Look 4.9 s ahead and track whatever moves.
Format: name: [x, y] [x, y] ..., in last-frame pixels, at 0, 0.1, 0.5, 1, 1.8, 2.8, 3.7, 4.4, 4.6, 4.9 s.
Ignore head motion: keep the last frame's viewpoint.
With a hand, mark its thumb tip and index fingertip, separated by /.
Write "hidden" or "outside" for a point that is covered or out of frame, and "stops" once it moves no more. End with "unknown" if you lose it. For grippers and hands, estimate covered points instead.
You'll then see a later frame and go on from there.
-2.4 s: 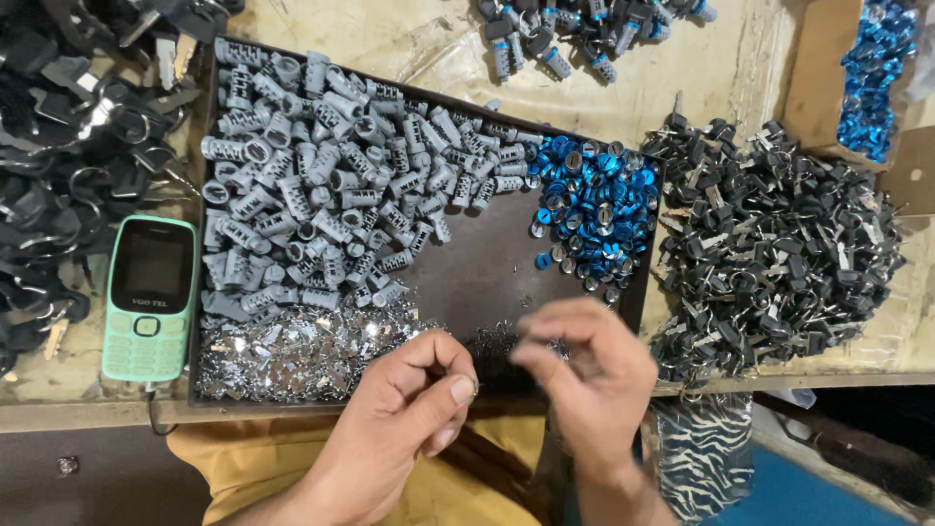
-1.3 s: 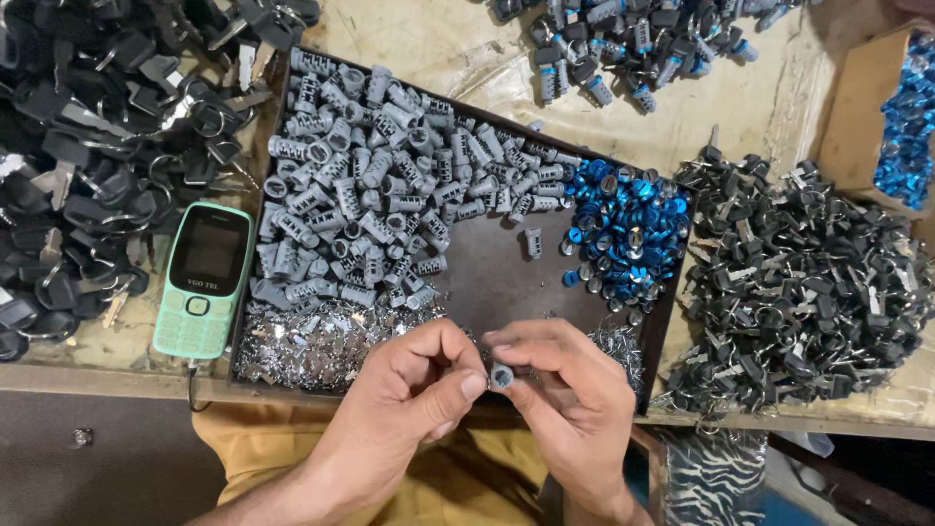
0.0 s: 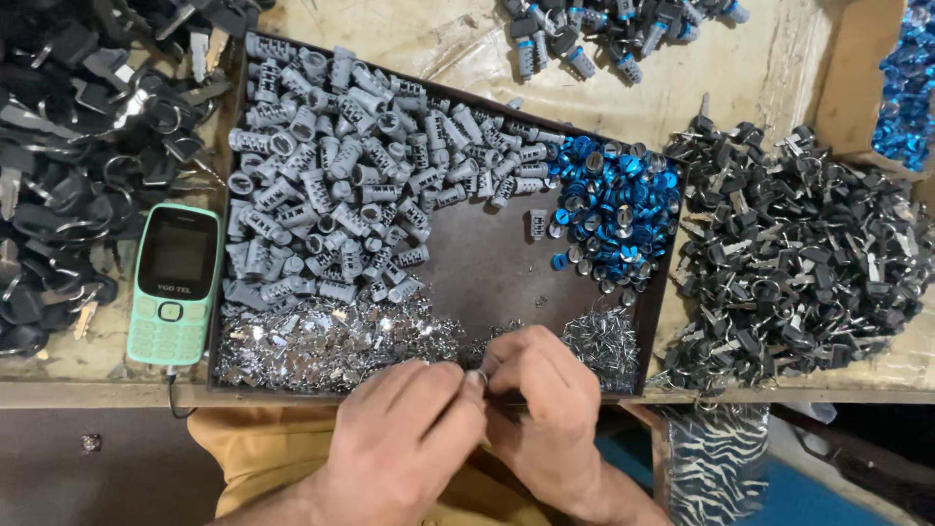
grey lock cylinder: [478, 380] [480, 380] [487, 381] [496, 381] [434, 368] [435, 371] [423, 364] [431, 349] [432, 313] [433, 262]
blue lock cap: [558, 262] [558, 262] [558, 261] [502, 379] [435, 368] [437, 370] [426, 363] [441, 350] [447, 345] [455, 334]
pair of black-headed keys: hidden hidden hidden hidden hidden hidden hidden [481, 359] [474, 349] [481, 335]
left hand: [467, 410]/[474, 385] [470, 435]/[483, 406] [428, 385]/[428, 375] [485, 404]/[479, 392] [428, 378]/[438, 356] [429, 380]/[436, 359] [419, 370]/[427, 352] [435, 353]/[445, 327] [433, 350]/[449, 315] [433, 340]/[450, 312]
right hand: [475, 377]/[504, 379] [468, 378]/[504, 387] [560, 278]/[562, 255] [508, 391]/[503, 362] [654, 270]/[676, 233] [698, 210]/[719, 188] [775, 229]/[781, 222] [482, 358]/[506, 350] [467, 350]/[493, 347] [464, 357]/[480, 314]

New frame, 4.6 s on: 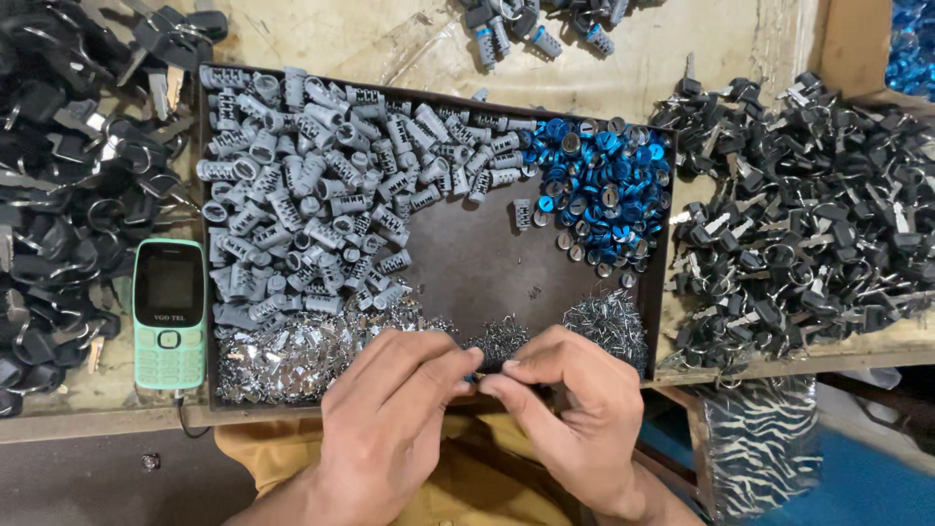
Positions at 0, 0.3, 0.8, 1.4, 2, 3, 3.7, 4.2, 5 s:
grey lock cylinder: [452, 346] [447, 295] [440, 216] [429, 208] stops
blue lock cap: [469, 378] [475, 364] [455, 216] [444, 203] stops
pair of black-headed keys: [497, 378] [503, 364] [482, 220] [473, 198] stops
tiny metal lock shutter: hidden hidden hidden hidden hidden [484, 363] [484, 364] [502, 368] [532, 374]
left hand: [457, 383]/[467, 351] [456, 373]/[469, 347] [393, 338]/[373, 314] [420, 373]/[404, 352] [460, 386]/[452, 386] [475, 365]/[469, 375] [478, 366]/[473, 368] [465, 375]/[463, 376] [518, 366]/[519, 377]
right hand: [491, 379]/[516, 374] [488, 387]/[500, 342] [480, 239]/[474, 203] [448, 333]/[450, 314] [537, 290]/[544, 265] [493, 365]/[502, 350] [502, 367]/[502, 345] [641, 339]/[646, 326] [536, 377]/[552, 371]

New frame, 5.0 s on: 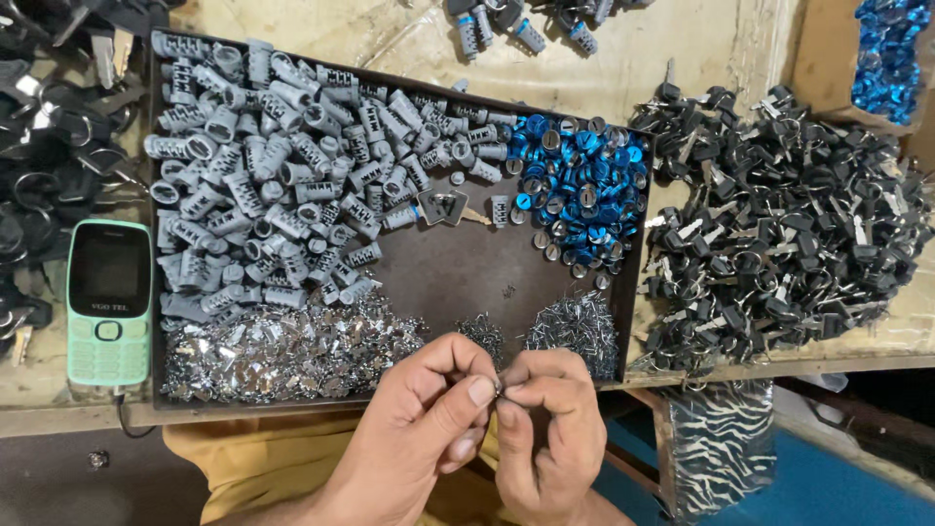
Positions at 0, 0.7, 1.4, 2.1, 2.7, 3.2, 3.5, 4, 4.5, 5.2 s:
grey lock cylinder: [500, 210] [500, 210] [500, 210] [500, 210] [500, 210] [500, 210] [500, 210] [500, 210] [493, 276] [482, 376]
tiny metal lock shutter: [498, 390] [491, 386] [496, 389] [551, 382] [578, 359] [569, 351] [569, 368] [559, 375] hidden hidden
left hand: [485, 382]/[486, 393] [484, 384]/[484, 390] [486, 387]/[481, 397] [542, 374]/[538, 383] [573, 349]/[566, 362] [563, 348]/[556, 363] [563, 361]/[557, 374] [555, 370]/[551, 380] [469, 361]/[463, 373] [460, 370]/[454, 382]
right hand: [503, 394]/[518, 388] [496, 391]/[512, 386] [496, 397]/[512, 389] [548, 390]/[567, 385] [576, 383]/[595, 366] [582, 369]/[609, 344] [568, 378]/[590, 372] [557, 379]/[579, 372] [503, 215]/[488, 179] [482, 377]/[483, 350]

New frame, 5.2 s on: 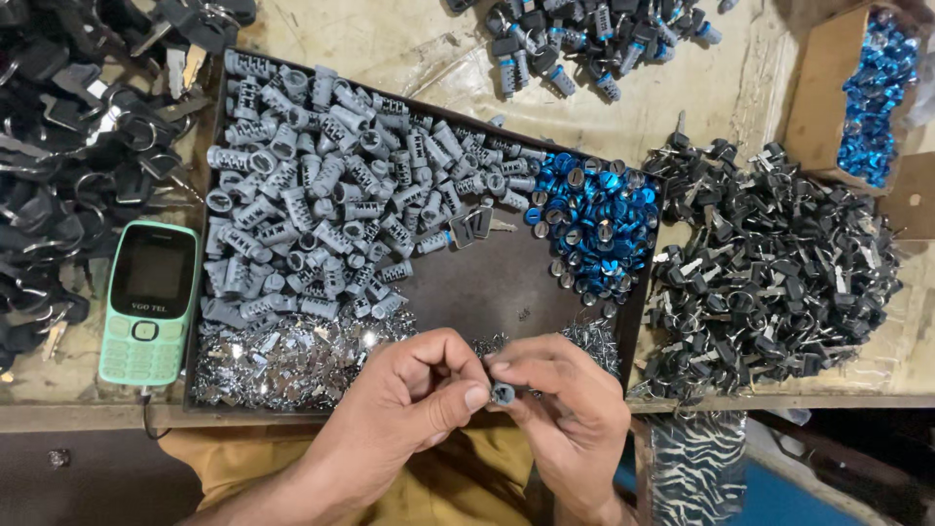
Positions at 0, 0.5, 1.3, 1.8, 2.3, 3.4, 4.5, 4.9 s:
pair of black-headed keys: [475, 226] [475, 226] [475, 226] [475, 226] [475, 226] [475, 226] [458, 424] hidden
grey lock cylinder: [501, 394] [483, 411] hidden hidden hidden hidden [430, 402] hidden
blue lock cap: [533, 216] [533, 216] [533, 216] [531, 228] [531, 252] hidden [441, 403] hidden
left hand: [483, 387]/[474, 399] [480, 406]/[446, 407] [435, 392]/[430, 385] [439, 405]/[438, 391] [445, 405]/[443, 391] [473, 406]/[479, 372] [414, 405]/[440, 376] [425, 392]/[393, 321]
right hand: [499, 395]/[504, 369] [491, 408]/[492, 386] [535, 251]/[543, 224] [529, 244]/[532, 231] [541, 263]/[537, 246] [448, 416]/[477, 374] [487, 426]/[479, 404] [585, 283]/[628, 225]

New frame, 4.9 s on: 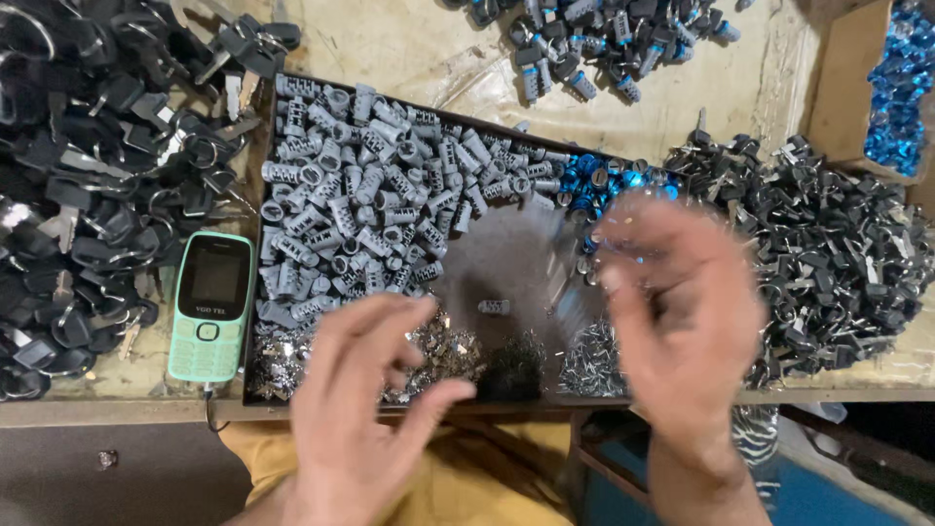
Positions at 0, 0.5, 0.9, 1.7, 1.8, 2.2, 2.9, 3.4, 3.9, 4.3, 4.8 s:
tiny metal lock shutter: hidden hidden hidden [450, 420] [455, 426] hidden hidden [510, 407] [507, 409] [507, 410] [502, 401]
left hand: [462, 383]/[431, 317] [394, 379]/[388, 364] [393, 378]/[387, 365] [444, 432]/[434, 422] [446, 439]/[445, 433] [463, 421]/[450, 415] [460, 427]/[445, 429] [499, 403]/[492, 409] [498, 410]/[488, 412] [497, 409]/[489, 412] [493, 407]/[491, 404]
right hand: [612, 277]/[652, 221] [461, 329]/[449, 309] [452, 360]/[444, 345] [457, 418]/[461, 409] [463, 436]/[470, 422] [532, 360]/[542, 338] [556, 311]/[564, 304] [520, 404]/[519, 398] [520, 415]/[520, 407] [519, 414]/[519, 410] [517, 403]/[517, 392]

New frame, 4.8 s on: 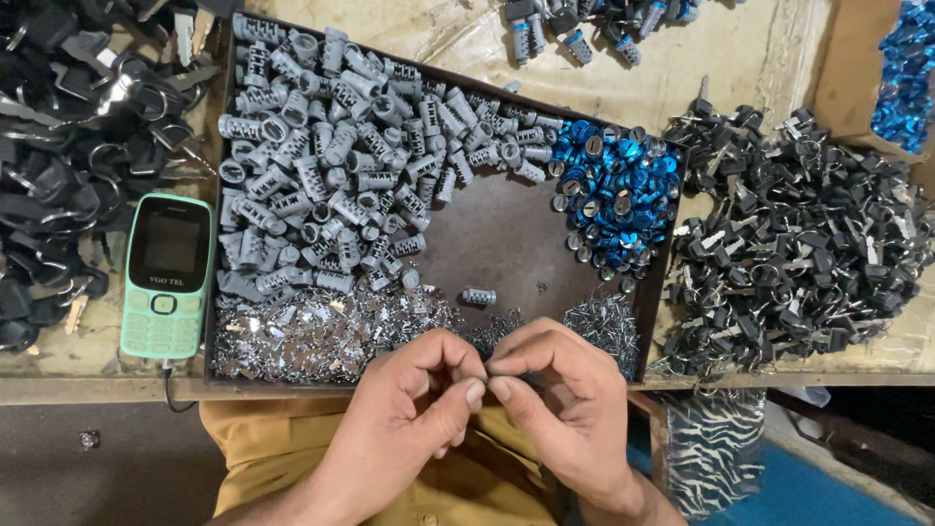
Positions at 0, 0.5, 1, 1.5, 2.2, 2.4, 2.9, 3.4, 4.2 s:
grey lock cylinder: [478, 297] [478, 297] [478, 297] [478, 297] [478, 297] [478, 297] [478, 297] [506, 372] [493, 399]
tiny metal lock shutter: [486, 383] [477, 391] [505, 401] [511, 395] [506, 401] [510, 401] [462, 375] [490, 387] hidden
left hand: [478, 388]/[476, 386] [472, 391]/[467, 396] [498, 402]/[490, 408] [500, 392]/[499, 397] [503, 405]/[492, 405] [500, 404]/[493, 408] [455, 377]/[451, 383] [483, 383]/[474, 393] [477, 408]/[453, 401]
right hand: [502, 385]/[503, 374] [612, 357]/[616, 345] [605, 379]/[598, 381] [514, 399]/[531, 392] [510, 411]/[526, 405] [511, 413]/[529, 399] [492, 311]/[486, 276] [516, 376]/[524, 342] [500, 400]/[498, 382]

